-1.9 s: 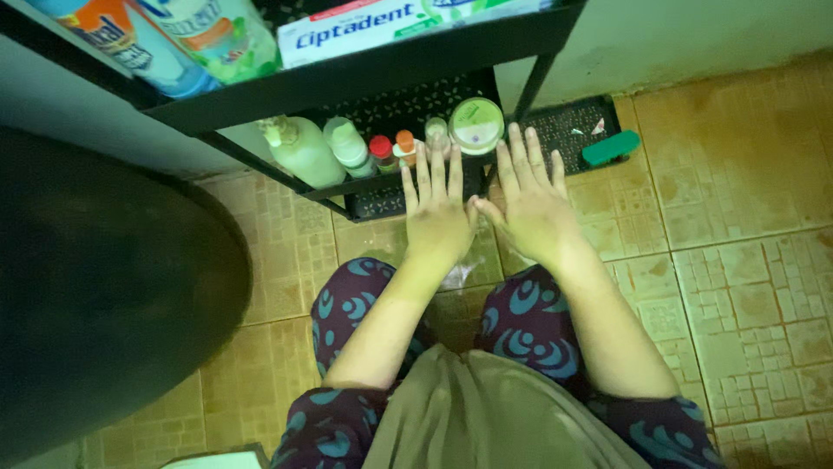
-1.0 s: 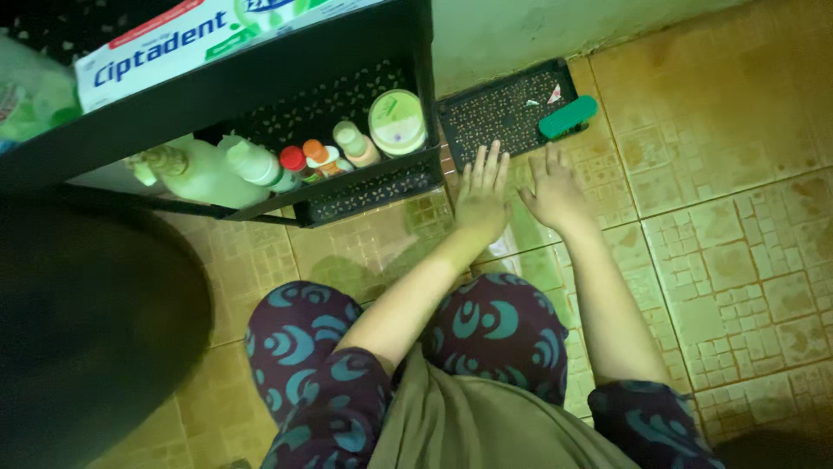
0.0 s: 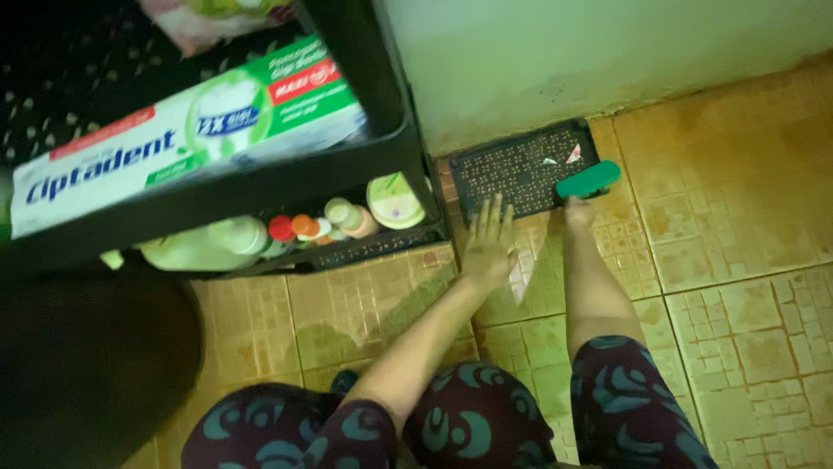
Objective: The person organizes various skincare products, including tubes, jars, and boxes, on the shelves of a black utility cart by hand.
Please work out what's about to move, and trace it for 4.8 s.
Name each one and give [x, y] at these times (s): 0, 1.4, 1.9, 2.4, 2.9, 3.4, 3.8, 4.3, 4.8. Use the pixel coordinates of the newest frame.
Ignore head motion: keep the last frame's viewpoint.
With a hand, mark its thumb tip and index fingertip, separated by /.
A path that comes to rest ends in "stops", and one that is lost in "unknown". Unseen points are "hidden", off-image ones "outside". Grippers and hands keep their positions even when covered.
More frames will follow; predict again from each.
green scrub brush: [587, 180] [412, 293] [392, 203] [403, 191] [396, 199] [362, 226] stops
left hand: [515, 252]/[505, 204] [358, 309]/[367, 271] [362, 304]/[346, 261] [386, 305]/[353, 260] [386, 308]/[359, 262] [362, 303]/[338, 260] [360, 294]/[317, 250] [309, 321]/[273, 255] [162, 454]/[73, 323]
right hand: [565, 176]/[558, 190] [446, 319]/[453, 311] [422, 227]/[421, 230] [439, 217]/[432, 216] [434, 221]/[429, 218] [400, 286]/[420, 254] [350, 297]/[370, 239] [292, 332]/[312, 254] [141, 455]/[207, 294]

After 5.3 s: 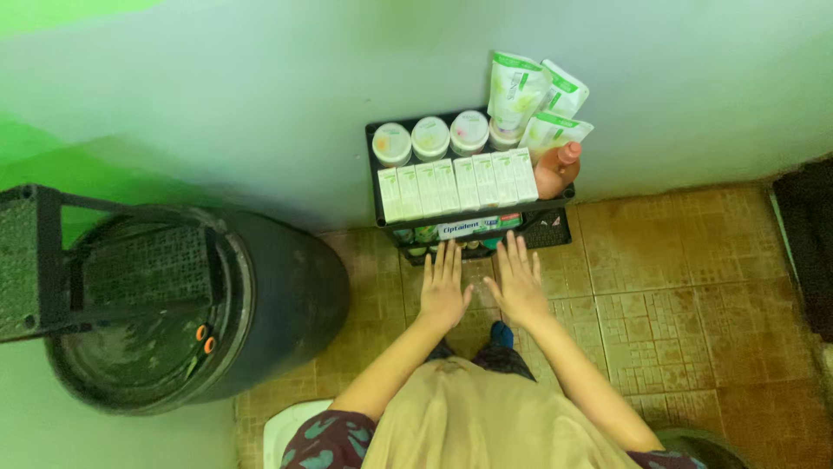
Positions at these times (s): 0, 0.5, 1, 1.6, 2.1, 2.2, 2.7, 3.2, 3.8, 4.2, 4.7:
left hand: [472, 287]/[455, 248] [419, 221]/[386, 185] [397, 206]/[376, 191] [388, 206]/[379, 189] [389, 215]/[375, 199] [391, 216]/[375, 198] [386, 212]/[377, 210] [385, 213]/[377, 214] [421, 179]/[397, 152] [430, 183]/[408, 155] [451, 185]/[430, 154]
right hand: [485, 278]/[502, 243] [512, 238]/[528, 206] [546, 210]/[547, 203] [527, 217]/[533, 197] [522, 213]/[529, 194] [520, 212]/[528, 195] [424, 185]/[423, 146] [414, 189]/[408, 151] [446, 185]/[449, 149] [465, 184]/[476, 145] [458, 184]/[465, 148]

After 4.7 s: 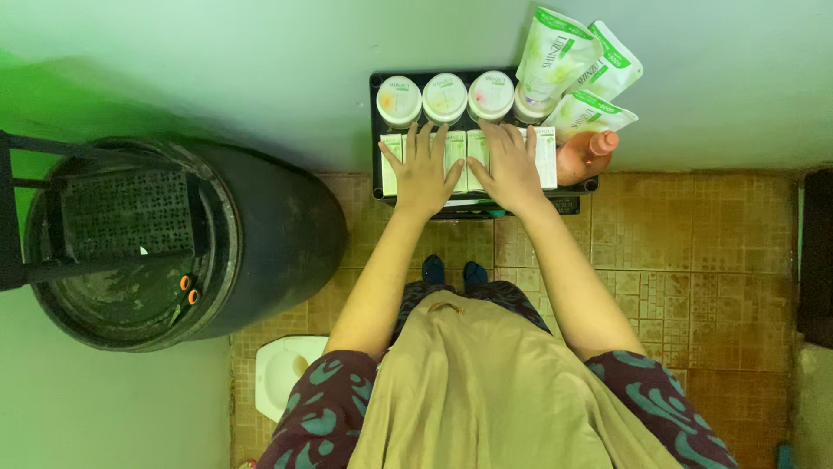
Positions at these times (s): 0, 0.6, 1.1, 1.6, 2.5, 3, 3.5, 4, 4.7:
orange bottle cap: [605, 142] [605, 142] [605, 142] [605, 142] [592, 139] [513, 110] [494, 95] [493, 92] [499, 90]
white and green Shinzui refill pouch: [587, 116] [587, 116] [587, 116] [587, 116] [587, 116] [587, 116] [584, 123] [581, 119] [668, 114]
left hand: [461, 162]/[442, 124] [472, 155]/[455, 115] [520, 165]/[515, 116] [578, 187]/[580, 139] [588, 155]/[580, 121] [521, 120]/[505, 86] [492, 104]/[487, 68] [496, 105]/[487, 62] [622, 123]/[613, 134]
right hand: [469, 163]/[482, 123] [546, 171]/[552, 147] [645, 148]/[649, 144] [589, 146]/[607, 136] [596, 155]/[599, 135] [616, 145]/[623, 128] [615, 134]/[614, 112] [609, 121]/[607, 118] [743, 99]/[756, 78]

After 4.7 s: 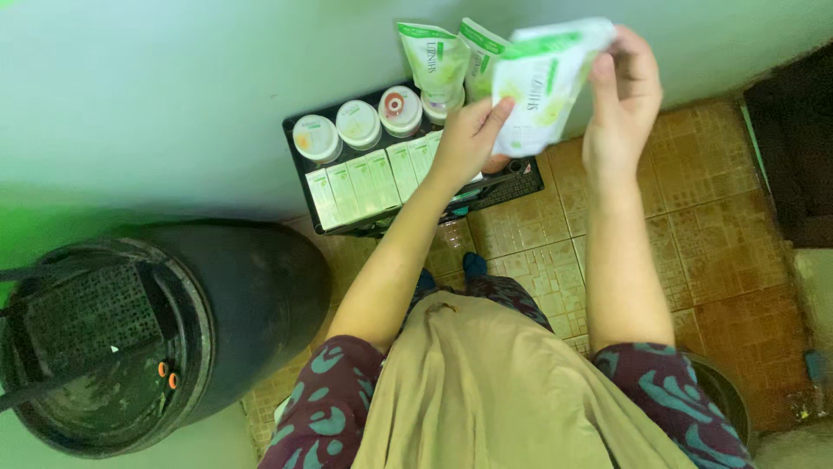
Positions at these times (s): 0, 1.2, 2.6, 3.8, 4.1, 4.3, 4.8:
white and green Shinzui refill pouch: [547, 86] [561, 101] [562, 105] [572, 106] [569, 106] [566, 107] [561, 109]
left hand: [511, 105]/[512, 115] [487, 96]/[488, 80] [516, 102]/[517, 83] [474, 157]/[497, 131] [478, 149]/[479, 116] [481, 118]/[462, 77] [491, 109]/[481, 97]
right hand: [599, 57]/[608, 33] [591, 105]/[596, 80] [600, 100]/[602, 89] [610, 103]/[614, 91] [608, 105]/[612, 95] [607, 103]/[610, 97] [601, 104]/[602, 97]

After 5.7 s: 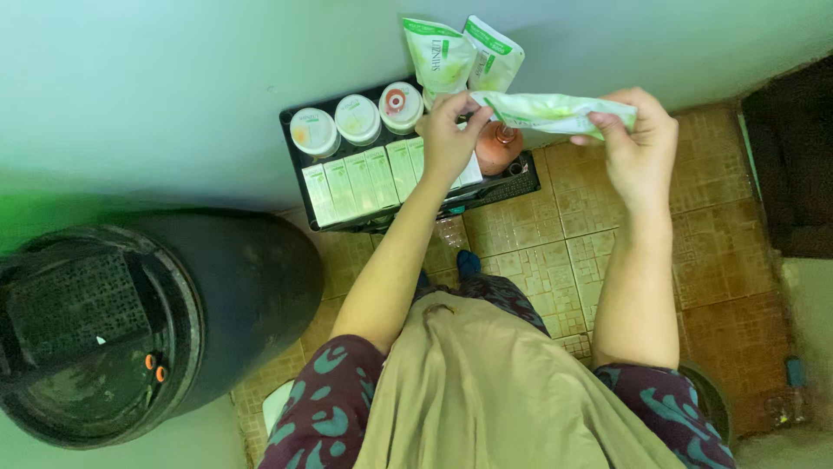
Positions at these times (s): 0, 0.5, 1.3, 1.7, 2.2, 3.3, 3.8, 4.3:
white and green Shinzui refill pouch: [554, 113] [574, 112] [558, 116] [583, 103] [570, 106] [554, 110] [549, 110] [547, 111]
left hand: [491, 113]/[481, 98] [501, 109]/[490, 95] [499, 112]/[490, 100] [505, 99]/[501, 85] [499, 104]/[495, 87] [495, 111]/[487, 97] stops
right hand: [595, 107]/[593, 105] [623, 107]/[625, 103] [605, 109]/[601, 109] [637, 100]/[634, 111] [618, 102]/[616, 102] [603, 106]/[591, 106] [602, 101]/[592, 96] [609, 117]/[591, 101]

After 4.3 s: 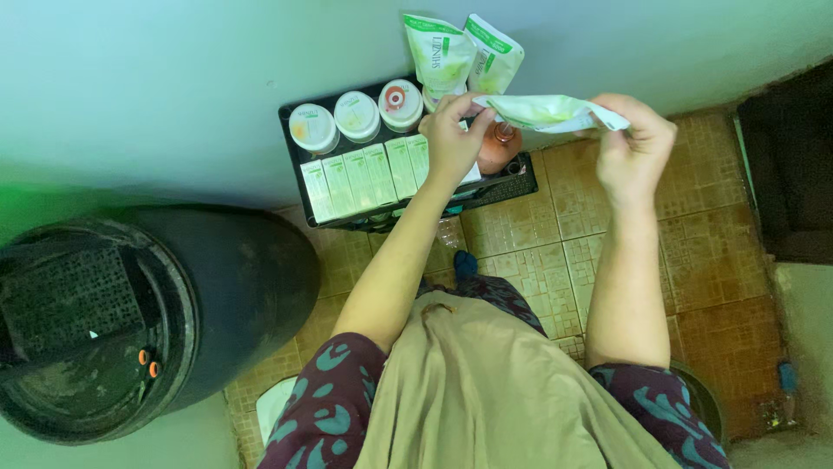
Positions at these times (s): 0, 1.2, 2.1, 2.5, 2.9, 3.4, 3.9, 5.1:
white and green Shinzui refill pouch: [549, 113] [571, 104] [555, 115] [553, 114] [569, 104] [570, 106] [568, 105] [568, 91]
left hand: [493, 113]/[487, 99] [502, 105]/[496, 91] [499, 114]/[492, 103] [498, 112]/[492, 99] [501, 103]/[496, 89] [501, 107]/[496, 93] [500, 106]/[493, 90] [501, 99]/[497, 79]
right hand: [611, 120]/[593, 104] [624, 104]/[615, 107] [602, 112]/[599, 105] [607, 109]/[596, 102] [622, 104]/[620, 100] [623, 105]/[622, 103] [613, 101]/[614, 94] [619, 65]/[609, 55]

